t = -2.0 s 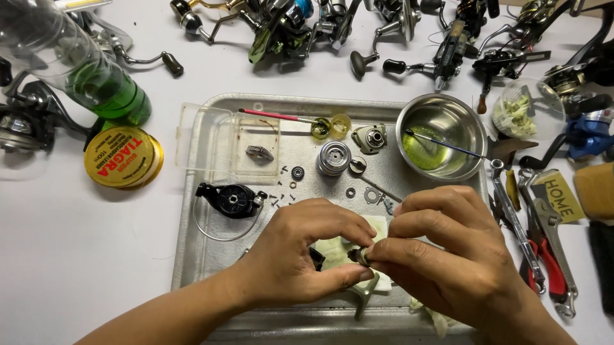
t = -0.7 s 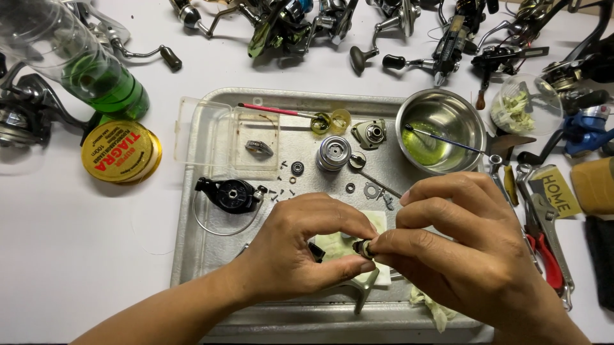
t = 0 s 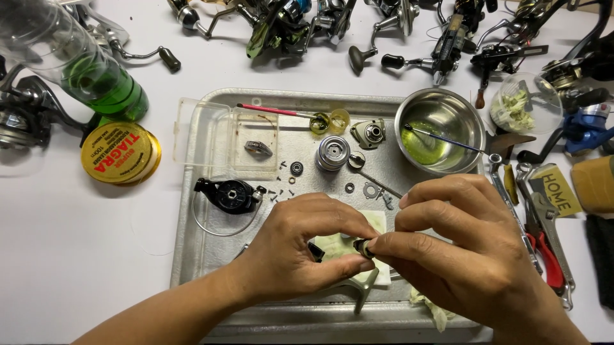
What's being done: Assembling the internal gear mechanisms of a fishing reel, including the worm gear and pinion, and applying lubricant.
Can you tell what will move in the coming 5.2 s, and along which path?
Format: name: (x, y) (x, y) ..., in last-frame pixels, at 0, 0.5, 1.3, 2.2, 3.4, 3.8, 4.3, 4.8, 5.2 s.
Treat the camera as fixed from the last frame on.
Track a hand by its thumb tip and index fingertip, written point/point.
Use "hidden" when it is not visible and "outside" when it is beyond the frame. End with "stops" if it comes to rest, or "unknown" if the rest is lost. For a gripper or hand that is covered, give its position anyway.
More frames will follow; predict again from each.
brass pinion gear shaft: (360, 246) (371, 242) (373, 251) (374, 265) (374, 259) (371, 249) (364, 227) (352, 210) (355, 217)
small metal clutch ring with spring: (367, 248) (380, 241) (376, 254) (379, 269) (378, 263) (383, 258) (393, 252) (388, 235) (391, 235)
left hand: (374, 262)/(375, 242) (367, 253)/(369, 239) (366, 247)/(369, 242) (370, 254)/(372, 249) (364, 243)/(369, 247) (364, 241)/(369, 236) (354, 226)/(362, 223) (350, 218)/(353, 214) (349, 217)/(356, 215)
right hand: (383, 251)/(378, 242) (393, 235)/(391, 230) (372, 272)/(375, 231) (366, 269)/(377, 251) (368, 255)/(379, 249) (370, 260)/(383, 244) (381, 248)/(397, 237) (378, 231)/(392, 225) (380, 232)/(392, 223)

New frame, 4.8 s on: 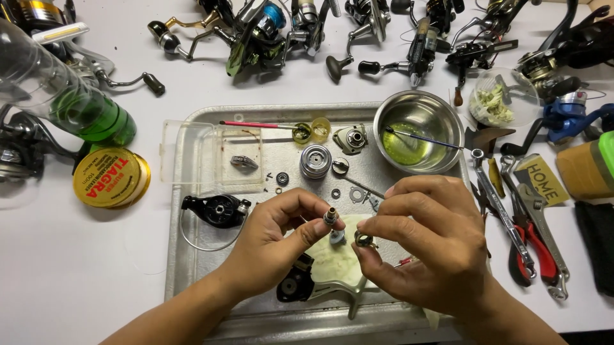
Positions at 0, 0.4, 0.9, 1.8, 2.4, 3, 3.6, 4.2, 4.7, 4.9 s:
brass pinion gear shaft: (331, 217) (335, 223) (347, 239) (342, 241) (343, 243) (346, 244) (344, 245) (348, 245) (343, 231) (333, 217)
small metal clutch ring with spring: (364, 239) (367, 238) (360, 252) (345, 247) (344, 250) (347, 250) (345, 249) (344, 246) (340, 231) (331, 218)
left hand: (329, 224)/(333, 220) (328, 223)/(336, 220) (337, 235)/(342, 227) (326, 233)/(342, 230) (331, 235)/(341, 233) (333, 239)/(342, 234) (330, 235)/(339, 232) (330, 239)/(338, 234) (331, 231)/(334, 226) (324, 221)/(330, 218)
right hand: (354, 235)/(366, 229) (356, 236)/(366, 226) (343, 253)/(359, 237) (332, 248)/(344, 236) (333, 248)/(344, 238) (334, 249)/(352, 242) (339, 247)/(342, 236) (337, 246)/(344, 236) (336, 261)/(339, 223) (344, 268)/(333, 207)

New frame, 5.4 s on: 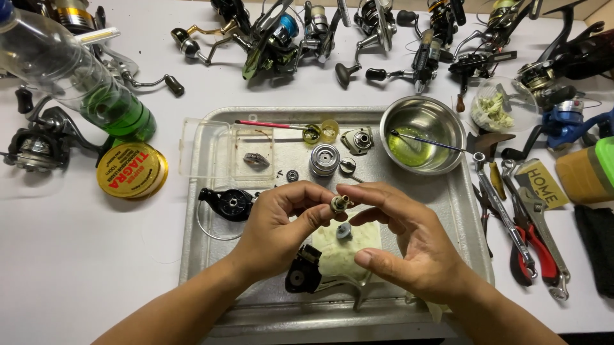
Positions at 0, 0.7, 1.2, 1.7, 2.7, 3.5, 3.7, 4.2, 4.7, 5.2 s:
right hand: (356, 255)/(342, 190) (359, 246)/(347, 181) (368, 238)/(377, 216) (365, 233)/(365, 211) (355, 245)/(342, 199) (356, 243)/(346, 203) (357, 246)/(343, 200) (357, 247)/(342, 199) stops

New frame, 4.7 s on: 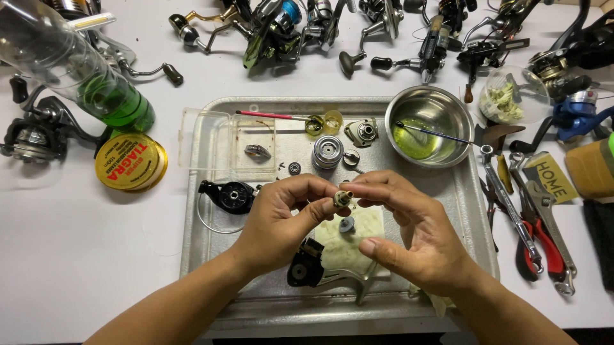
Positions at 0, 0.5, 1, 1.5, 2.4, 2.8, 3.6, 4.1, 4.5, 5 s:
brass pinion gear shaft: (343, 198) (340, 193) (354, 209) (359, 217) (360, 214) (360, 212) (342, 190) (344, 192) (341, 187) (338, 184)
small metal clutch ring with spring: (342, 199) (338, 194) (351, 210) (355, 218) (356, 215) (356, 214) (339, 193) (341, 194) (338, 190) (336, 186)
crumpled stained tissue: (436, 299) (436, 299) (436, 299) (436, 299) (436, 299) (436, 299) (436, 299) (430, 279) (430, 284) (426, 279)
left hand: (336, 202)/(341, 202) (334, 199)/(340, 197) (345, 213)/(349, 211) (346, 221)/(349, 218) (347, 221)/(350, 217) (347, 219)/(353, 216) (332, 203)/(335, 197) (334, 204)/(335, 198) (329, 199)/(332, 196) (324, 192)/(332, 200)
right hand: (361, 243)/(345, 187) (361, 243)/(348, 189) (368, 223)/(357, 203) (366, 235)/(354, 206) (361, 228)/(355, 204) (369, 230)/(357, 201) (451, 280)/(442, 260) (434, 294)/(431, 272) (435, 284)/(440, 281) (452, 284)/(432, 265)

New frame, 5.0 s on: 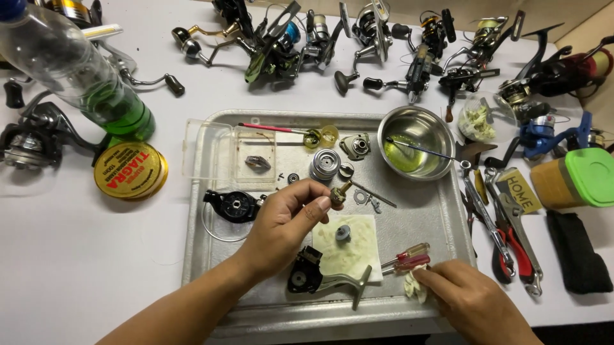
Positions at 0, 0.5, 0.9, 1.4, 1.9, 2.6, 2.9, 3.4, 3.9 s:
brass pinion gear shaft: (340, 195) (345, 195) (353, 204) (351, 205) (332, 180) (349, 211) (362, 226) (361, 214) (362, 209)
small metal clutch ring with spring: (338, 196) (343, 199) (350, 207) (347, 207) (328, 183) (344, 213) (357, 227) (356, 217) (363, 207)
left hand: (327, 201)/(334, 210) (335, 205)/(338, 209) (342, 215)/(341, 210) (339, 214)/(337, 209) (323, 197)/(321, 189) (336, 217)/(335, 221) (347, 228)/(348, 231) (349, 217)/(350, 228) (354, 210)/(353, 215)
right hand: (437, 288)/(419, 270) (437, 284)/(422, 271) (436, 282)/(422, 269) (435, 274)/(444, 269) (431, 291)/(415, 274) (455, 260)/(452, 253) (399, 223)/(401, 217) (371, 215)/(372, 204) (370, 224)/(373, 204)

